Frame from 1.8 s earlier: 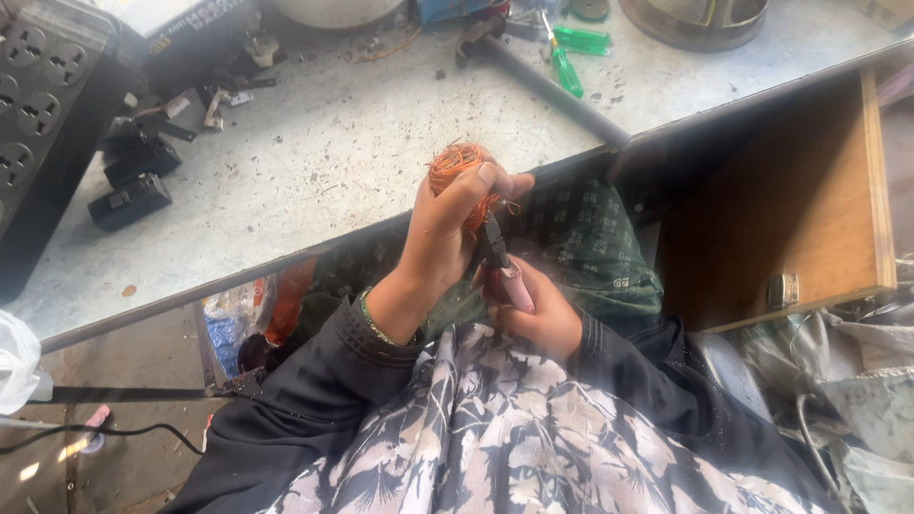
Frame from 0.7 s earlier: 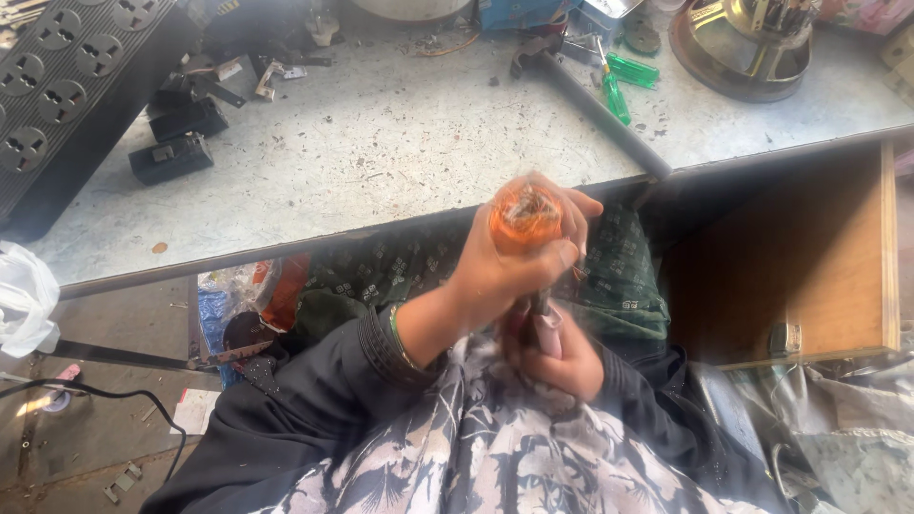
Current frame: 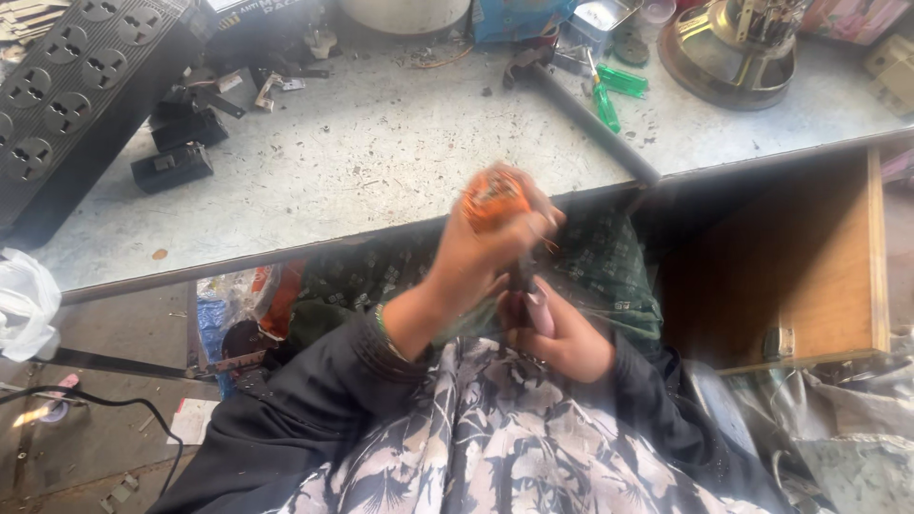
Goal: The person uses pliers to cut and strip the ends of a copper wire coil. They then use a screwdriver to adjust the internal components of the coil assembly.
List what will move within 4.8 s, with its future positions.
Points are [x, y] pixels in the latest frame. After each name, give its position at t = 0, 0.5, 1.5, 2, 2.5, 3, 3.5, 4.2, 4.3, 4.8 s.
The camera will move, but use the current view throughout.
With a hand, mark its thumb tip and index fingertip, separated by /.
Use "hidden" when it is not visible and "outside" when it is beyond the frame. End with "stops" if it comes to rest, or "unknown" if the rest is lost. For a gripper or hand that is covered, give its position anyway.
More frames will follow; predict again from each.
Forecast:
copper wire coil: [496, 203] [449, 185] [419, 202] [385, 228] [418, 256] [460, 283] [465, 286] [443, 282] [444, 277] [445, 265]
pliers with pink and red handles: [528, 297] [498, 286] [505, 135] [549, 135] stops
left hand: [535, 223]/[534, 199] [433, 154]/[443, 165] [455, 219]/[452, 198] [416, 244]/[416, 229] [437, 263]/[439, 255] [486, 292]/[482, 286] [488, 305]/[482, 287] [469, 293]/[474, 285] [463, 285]/[471, 278] [460, 265]/[474, 265]
right hand: [513, 339]/[495, 292] [526, 362]/[470, 277] [511, 184]/[505, 170] [452, 344]/[442, 342] [453, 361]/[436, 363] [503, 256]/[484, 242] [468, 130]/[444, 86] [473, 318]/[460, 264] [476, 318]/[458, 260] [466, 302]/[464, 251]

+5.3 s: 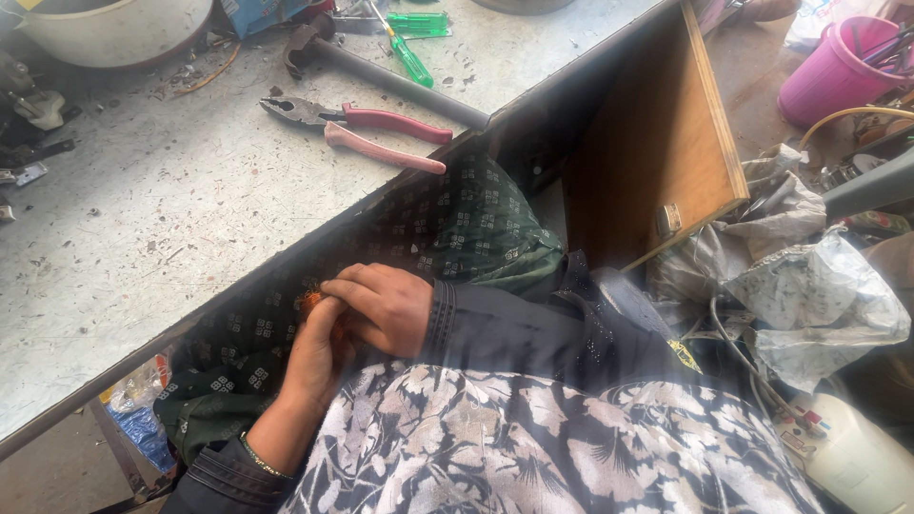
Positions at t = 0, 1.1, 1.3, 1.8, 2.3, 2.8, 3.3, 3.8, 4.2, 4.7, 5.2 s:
copper wire coil: [314, 304] [334, 294] [358, 297] [371, 278] [369, 279] [377, 278] [376, 277] [356, 277] [355, 279] [348, 282] [343, 277]
left hand: [334, 298]/[354, 289] [340, 310]/[333, 275] [334, 303]/[321, 261] [337, 298]/[348, 288] [344, 301]/[348, 285] [337, 295]/[348, 285] [355, 298]/[359, 286] [331, 292]/[353, 273] [330, 291]/[353, 274] [344, 295]/[355, 274] [347, 297]/[347, 270]
right hand: [355, 325]/[326, 283] [347, 328]/[330, 265] [362, 320]/[343, 262] [378, 302]/[363, 256] [376, 307]/[352, 250] [403, 281]/[367, 240] [385, 300]/[359, 240] [368, 309]/[347, 249] [366, 303]/[357, 257] [377, 297]/[360, 295] [387, 286]/[355, 285]

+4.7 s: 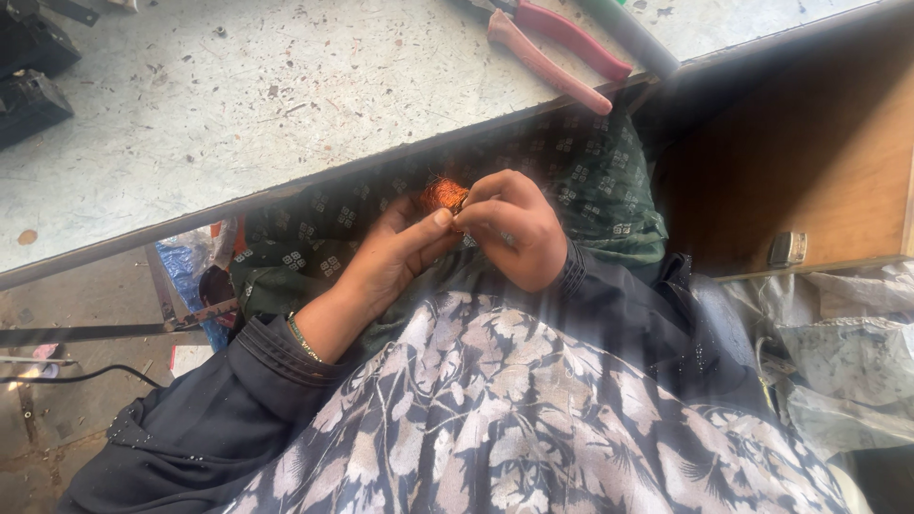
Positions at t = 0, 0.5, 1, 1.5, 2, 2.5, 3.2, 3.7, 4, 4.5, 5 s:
left hand: [439, 211]/[448, 191] [442, 214]/[444, 185] [443, 224]/[444, 189] [443, 213]/[450, 194] [435, 206]/[453, 204] [441, 210]/[453, 187] [429, 216]/[433, 189] [414, 198]/[443, 196] [412, 192]/[438, 187] [390, 186]/[419, 185] [425, 204]/[445, 198]
right hand: [474, 224]/[462, 217] [492, 217]/[467, 205] [473, 213]/[466, 200] [474, 216]/[466, 199] [476, 208]/[473, 195] [490, 198]/[487, 199] [463, 215]/[477, 200] [478, 212]/[480, 203] [480, 218]/[484, 210] [455, 247]/[462, 225] [466, 225]/[471, 207]

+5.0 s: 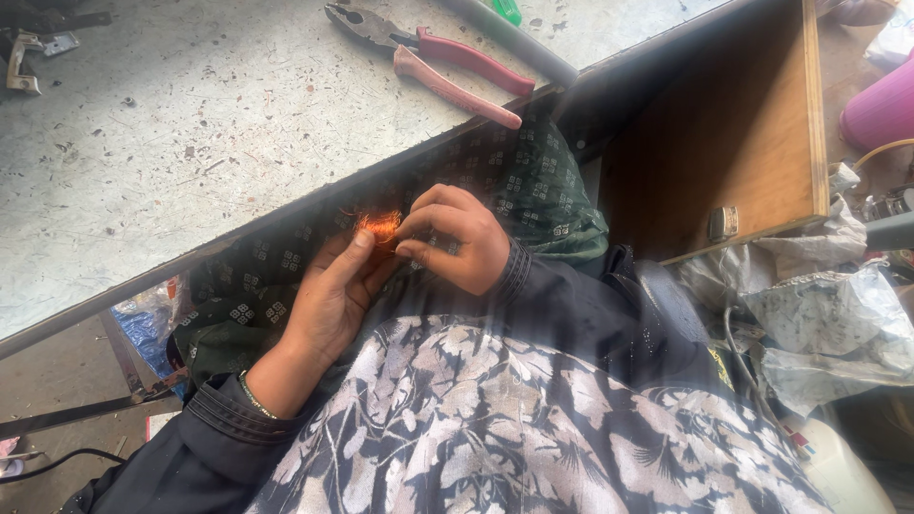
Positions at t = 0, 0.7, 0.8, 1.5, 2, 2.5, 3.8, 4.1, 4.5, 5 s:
copper wire coil: [380, 230] [393, 232] [392, 234] [388, 239] [394, 243] [384, 241] [377, 301] [377, 297] [376, 299] [375, 306]
left hand: [362, 235]/[383, 226] [384, 250]/[375, 231] [390, 255]/[367, 222] [400, 267]/[346, 186] [407, 280]/[363, 203] [400, 271]/[380, 209] [412, 342]/[405, 244] [411, 340]/[408, 243] [408, 338]/[406, 278] [404, 354]/[409, 302]
right hand: [404, 251]/[406, 233] [423, 224]/[425, 221] [421, 226]/[423, 222] [416, 265]/[388, 204] [408, 270]/[388, 218] [402, 270]/[391, 211] [406, 313]/[381, 290] [405, 319]/[371, 290] [402, 311]/[382, 292] [419, 312]/[385, 306]

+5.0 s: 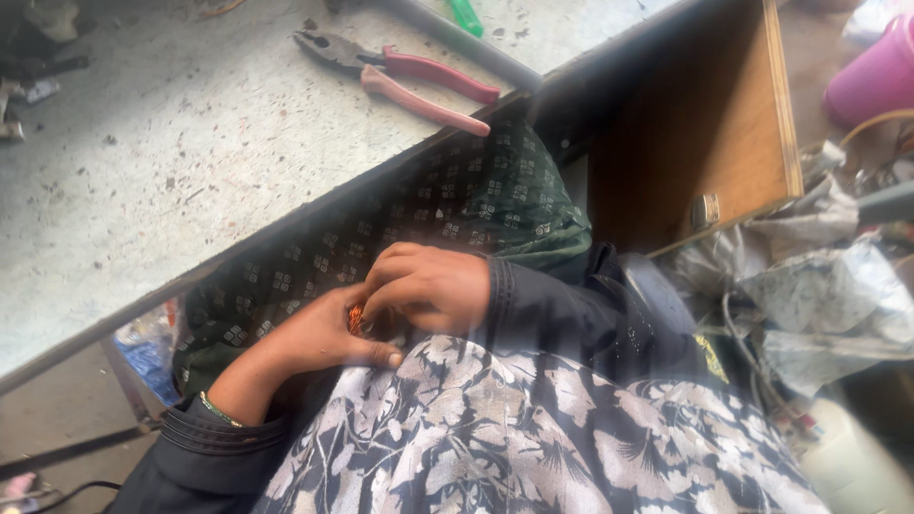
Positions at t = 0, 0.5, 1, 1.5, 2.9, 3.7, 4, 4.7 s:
copper wire coil: [364, 318] [366, 309] [372, 311] [374, 295] [399, 248] [371, 303] [370, 303] [361, 287]
left hand: [395, 364]/[400, 312] [396, 325]/[395, 297] [398, 352]/[409, 294] [400, 328]/[393, 272] [384, 273]/[387, 223] [414, 337]/[404, 237] [408, 326]/[395, 240] [400, 316]/[358, 208]
right hand: [406, 322]/[372, 318] [386, 295]/[377, 307] [392, 316]/[380, 300] [396, 296]/[383, 270] [435, 240]/[425, 224] [388, 312]/[378, 293] [389, 308]/[374, 287] [398, 287]/[374, 247]

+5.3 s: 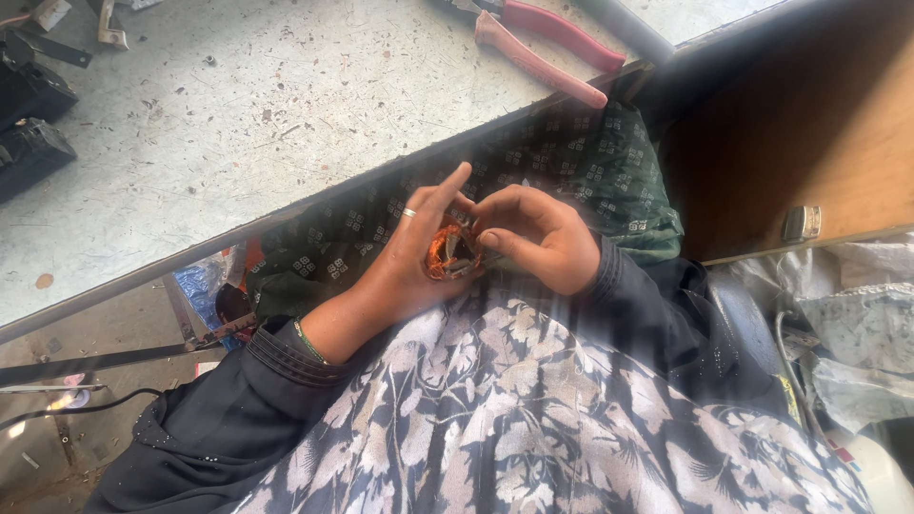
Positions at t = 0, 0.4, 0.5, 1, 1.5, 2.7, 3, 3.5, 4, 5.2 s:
copper wire coil: [451, 251] [461, 259] [458, 254] [415, 235] [446, 234] [445, 232] [451, 233] [449, 240] [438, 257] [437, 242]
left hand: [477, 280]/[466, 166] [486, 283]/[476, 171] [489, 278]/[472, 167] [452, 266]/[419, 172] [468, 266]/[441, 155] [439, 236]/[431, 169] [459, 261]/[442, 167] [461, 281]/[464, 218] [469, 301]/[445, 168] [480, 288]/[435, 158]
right hand: [491, 241]/[480, 216] [491, 231]/[484, 217] [488, 230]/[482, 221] [466, 241]/[460, 220] [468, 265]/[460, 238] [455, 272]/[459, 191] [468, 265]/[461, 200] [470, 273]/[457, 205] [457, 296]/[442, 227] [467, 272]/[463, 252]

